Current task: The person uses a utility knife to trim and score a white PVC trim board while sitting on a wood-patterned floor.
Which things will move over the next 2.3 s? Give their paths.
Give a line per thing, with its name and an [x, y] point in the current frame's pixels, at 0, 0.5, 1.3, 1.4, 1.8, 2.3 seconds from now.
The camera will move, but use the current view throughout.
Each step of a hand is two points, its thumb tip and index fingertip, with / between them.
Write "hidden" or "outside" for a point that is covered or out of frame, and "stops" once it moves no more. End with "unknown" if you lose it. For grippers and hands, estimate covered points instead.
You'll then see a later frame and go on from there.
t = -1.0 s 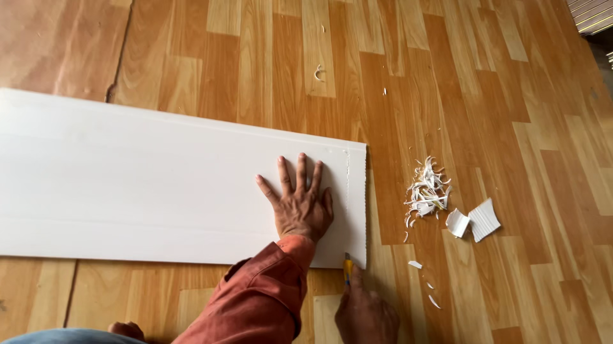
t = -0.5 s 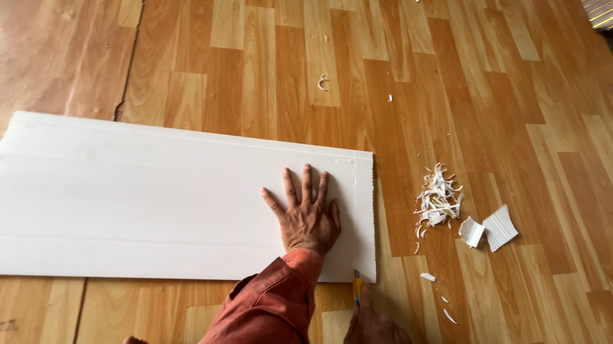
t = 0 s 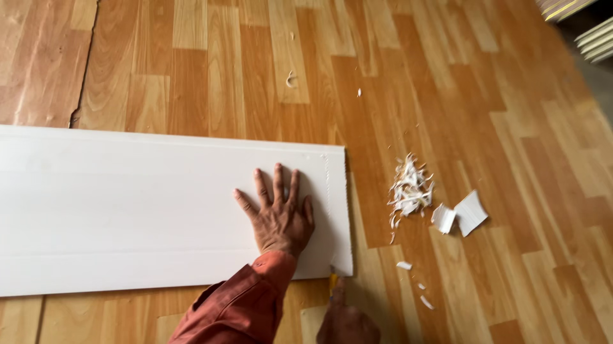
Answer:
white PVC board: [161, 210] [161, 210] [159, 217] [160, 227] [153, 254] [140, 270]
yellow and blue utility knife: [333, 286] [338, 277] [405, 278] [396, 274] stops
left hand: [309, 198]/[296, 167] [308, 200]/[294, 171] [314, 202]/[288, 136] [305, 212]/[285, 145] [312, 213]/[276, 188] [299, 215]/[265, 160]
right hand: [336, 301]/[345, 268] [334, 303]/[342, 265] [413, 280]/[419, 253] [396, 267]/[407, 243] [348, 233]/[347, 230] [370, 231]/[351, 233]

